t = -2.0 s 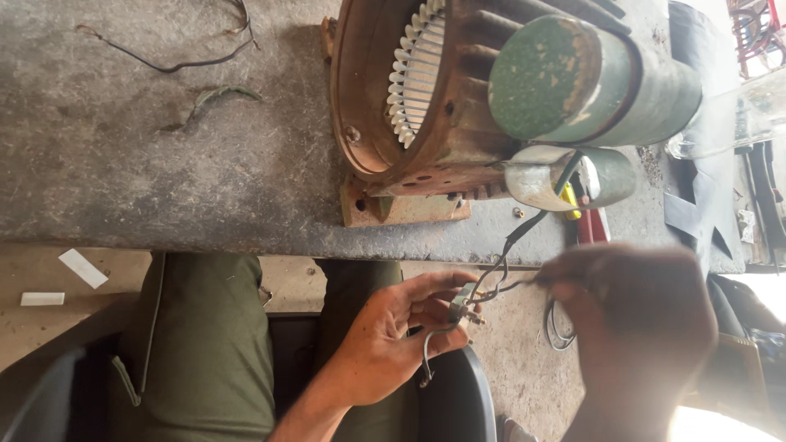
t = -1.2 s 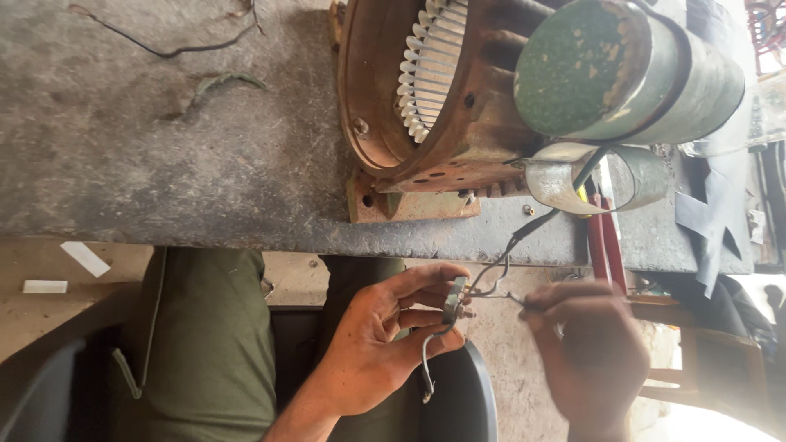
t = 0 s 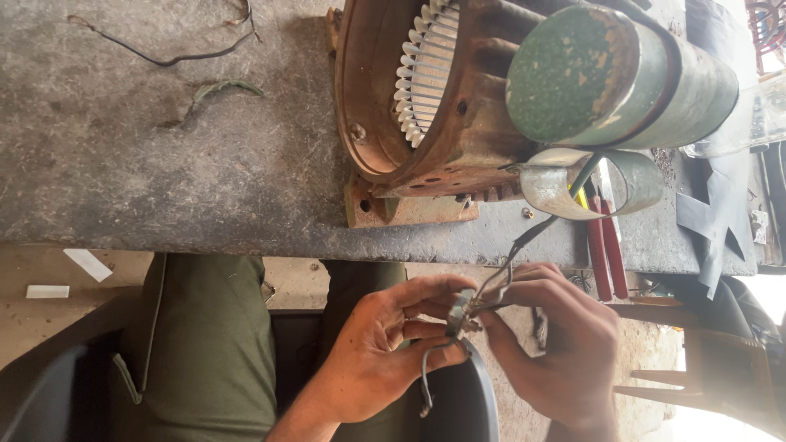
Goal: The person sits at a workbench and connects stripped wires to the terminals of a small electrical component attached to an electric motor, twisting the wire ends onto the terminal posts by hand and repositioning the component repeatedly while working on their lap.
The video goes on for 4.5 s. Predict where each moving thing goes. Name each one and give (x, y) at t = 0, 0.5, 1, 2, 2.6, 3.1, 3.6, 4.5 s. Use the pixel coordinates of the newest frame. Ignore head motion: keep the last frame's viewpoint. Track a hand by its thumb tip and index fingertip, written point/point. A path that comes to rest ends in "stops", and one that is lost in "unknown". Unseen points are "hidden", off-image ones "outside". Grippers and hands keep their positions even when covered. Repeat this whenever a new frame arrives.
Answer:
small terminal block with brass posts: (459, 312) (439, 310) (433, 315) (450, 317) (452, 306) (457, 306) (464, 311) (410, 303)
black two-wire cable: (516, 247) (504, 239) (499, 242) (508, 243) (509, 238) (515, 237) (517, 237) (497, 234)
left hand: (462, 351)/(465, 290) (422, 325)/(447, 277) (412, 321)/(443, 283) (445, 332)/(456, 288) (451, 325)/(461, 275) (461, 335)/(468, 281) (457, 331)/(469, 285) (395, 299)/(422, 274)
right hand: (491, 310)/(502, 295) (512, 296)/(514, 279) (549, 260)/(549, 250) (537, 215)/(542, 197) (491, 297)/(493, 285) (494, 297)/(501, 283) (496, 308)/(496, 290) (517, 323)/(510, 321)

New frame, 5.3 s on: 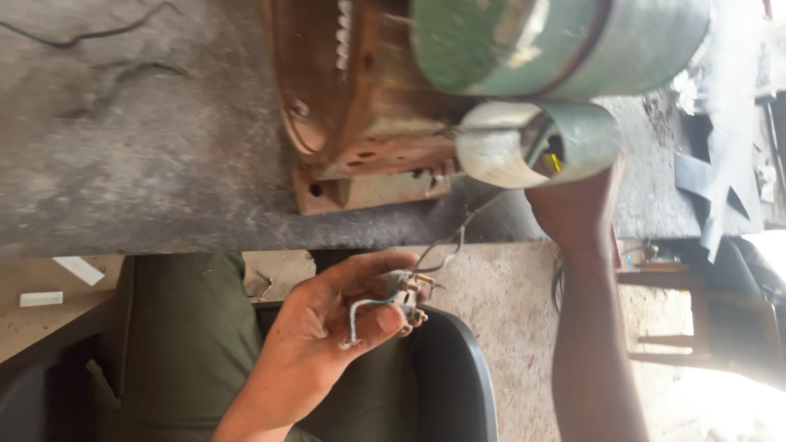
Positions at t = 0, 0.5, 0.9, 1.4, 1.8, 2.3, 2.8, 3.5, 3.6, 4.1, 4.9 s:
small terminal block with brass posts: (405, 298) (407, 292) (410, 287) (420, 295) (423, 289) (428, 292) (434, 289) (435, 292) (433, 291) (436, 296) (448, 308)
black two-wire cable: (467, 219) (475, 212) (479, 208) (484, 215) (486, 211) (490, 212) (491, 215) (491, 213) (491, 213) (492, 215) (501, 220)
left hand: (395, 314)/(407, 266) (399, 308)/(415, 261) (405, 311)/(420, 254) (415, 313)/(433, 261) (421, 314)/(434, 262) (422, 319)/(438, 262) (435, 327)/(439, 268) (435, 325)/(441, 265) (435, 325)/(440, 265) (442, 333)/(442, 268) (463, 342)/(458, 265)
right hand: (518, 148)/(539, 126) (528, 144)/(531, 132) (535, 142)/(530, 122) (477, 286)/(516, 268) (467, 276)/(503, 268) (475, 279)/(493, 264) (464, 281)/(483, 266) (475, 280)/(500, 264) (467, 279)/(490, 265) (470, 278)/(480, 260) (501, 229)/(497, 258)

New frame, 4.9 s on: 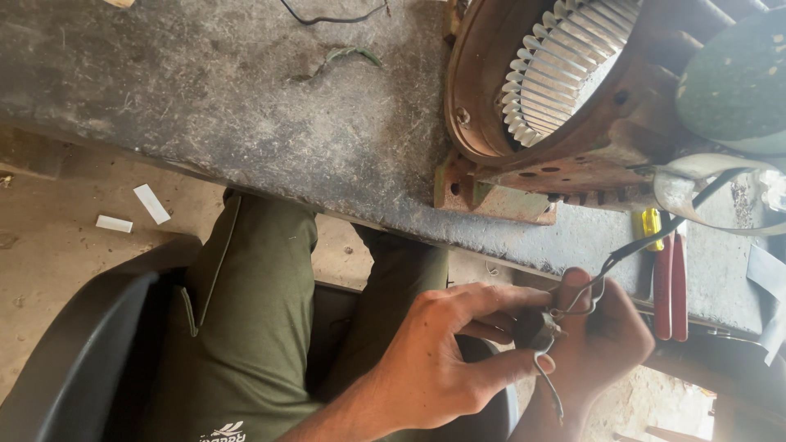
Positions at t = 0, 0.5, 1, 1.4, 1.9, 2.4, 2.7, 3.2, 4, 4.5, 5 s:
small terminal block with brass posts: (536, 330) (517, 313) (534, 333) (518, 320) (523, 324) (520, 321) (518, 318) (515, 321) (517, 316) (511, 333) (500, 325)
black two-wire cable: (609, 263) (602, 253) (605, 264) (597, 259) (599, 260) (598, 259) (593, 256) (592, 257) (589, 251) (582, 258) (574, 257)
left hand: (546, 365)/(552, 293) (524, 351)/(533, 288) (540, 374)/(546, 306) (526, 358)/(532, 296) (524, 363)/(536, 299) (516, 359)/(530, 298) (512, 355)/(526, 299) (512, 358)/(523, 300) (516, 360)/(518, 291) (507, 372)/(508, 302) (499, 363)/(501, 300)
right hand: (581, 272)/(567, 299) (601, 270)/(589, 293) (567, 285)/(572, 285) (547, 307)/(558, 305) (552, 302)/(566, 298) (554, 292)/(577, 278) (554, 309)/(573, 272) (556, 311)/(586, 264) (530, 315)/(539, 293) (534, 309)/(531, 303) (520, 320)/(523, 303)

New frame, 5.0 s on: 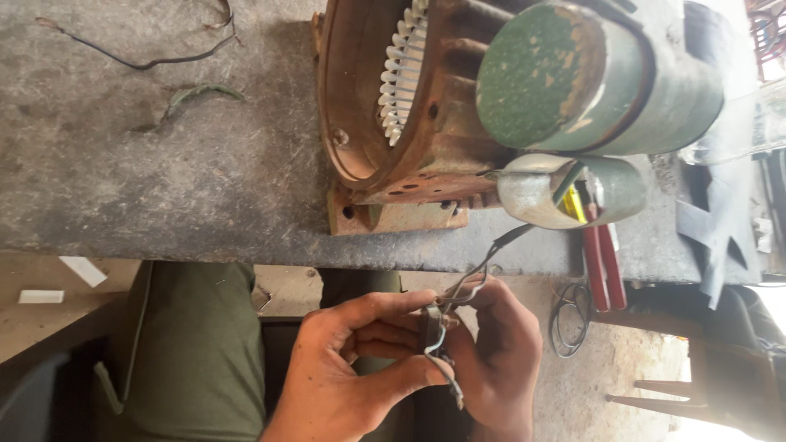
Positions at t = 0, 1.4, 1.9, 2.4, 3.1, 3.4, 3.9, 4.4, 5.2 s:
small terminal block with brass posts: (434, 331) (386, 346) (390, 335) (423, 333) (426, 336) (433, 342) (423, 341) (425, 351) (422, 337)
black two-wire cable: (493, 249) (441, 260) (452, 260) (485, 253) (482, 255) (487, 257) (481, 251) (474, 254) (473, 249)
left hand: (437, 371)/(432, 305) (391, 375)/(382, 301) (397, 366)/(388, 303) (427, 373)/(422, 300) (431, 378)/(427, 303) (431, 381)/(431, 313) (387, 340)/(416, 306) (392, 356)/(422, 311) (395, 354)/(413, 305)
right hand: (457, 321)/(457, 303) (536, 223)/(540, 200) (487, 294)/(484, 275) (452, 320)/(457, 305) (453, 298)/(457, 308) (486, 274)/(481, 286) (480, 375)/(469, 323) (441, 387)/(475, 343) (440, 368)/(464, 344)

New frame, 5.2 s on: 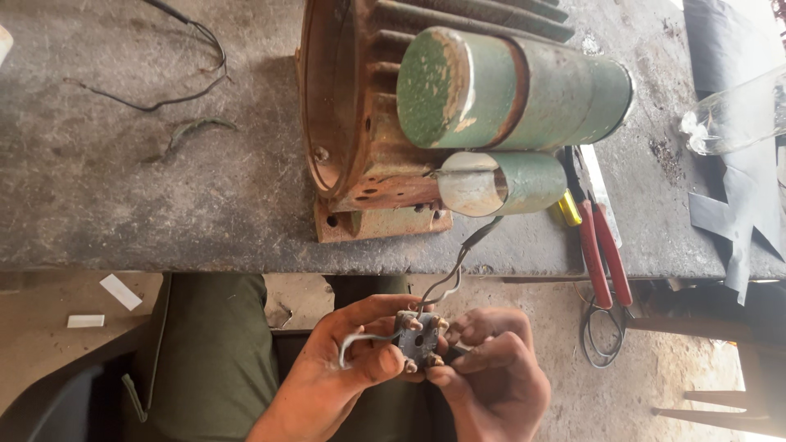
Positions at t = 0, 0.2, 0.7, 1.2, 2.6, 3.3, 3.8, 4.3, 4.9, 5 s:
small terminal block with brass posts: (419, 339) (417, 340) (422, 331) (420, 332) (395, 304) (401, 316) (402, 323) (400, 324) (391, 315) (393, 313)
red-handled pliers: (598, 238) (598, 238) (598, 238) (598, 238) (428, 411) (442, 406) (451, 407) (445, 407) (463, 393) (468, 389)
left hand: (390, 354)/(412, 309) (389, 353)/(417, 312) (423, 368)/(419, 303) (430, 370)/(422, 304) (371, 315)/(408, 286) (372, 333)/(417, 295) (375, 346)/(419, 305) (361, 346)/(420, 307) (392, 353)/(406, 289) (399, 349)/(406, 283)
right hand: (434, 367)/(459, 344) (431, 376)/(456, 333) (444, 348)/(452, 322) (441, 331)/(446, 332) (429, 418)/(416, 399) (444, 407)/(434, 385) (438, 407)/(428, 381) (430, 406)/(422, 376) (464, 377)/(464, 345) (476, 383)/(483, 351)

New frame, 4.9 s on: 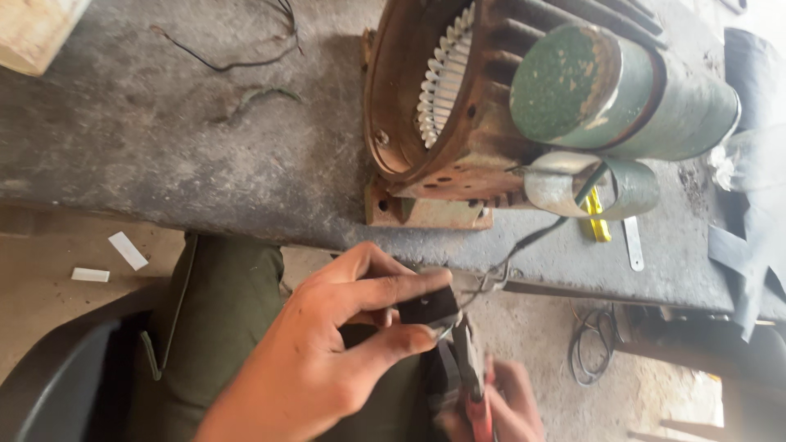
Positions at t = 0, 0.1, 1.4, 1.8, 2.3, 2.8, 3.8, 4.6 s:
small terminal block with brass posts: (429, 307) (430, 305) hidden (452, 317) (444, 312) (436, 309) stops
red-handled pliers: (473, 393) (476, 390) hidden (603, 242) stops
black two-wire cable: (515, 252) (516, 247) hidden (507, 264) (486, 270) (481, 270) (492, 265) (490, 263)
left hand: (427, 344)/(446, 283) (433, 341)/(445, 278) (415, 326)/(419, 245) (444, 358)/(462, 281) (439, 349)/(456, 278) (430, 348)/(448, 273) (440, 354)/(451, 274) (438, 353)/(448, 273)
right hand: (471, 378)/(473, 347) (481, 385)/(490, 355) (346, 200)/(341, 177) (480, 339)/(474, 332) (463, 334)/(462, 323) (457, 321)/(455, 288) (464, 321)/(452, 288) (448, 331)/(448, 292)

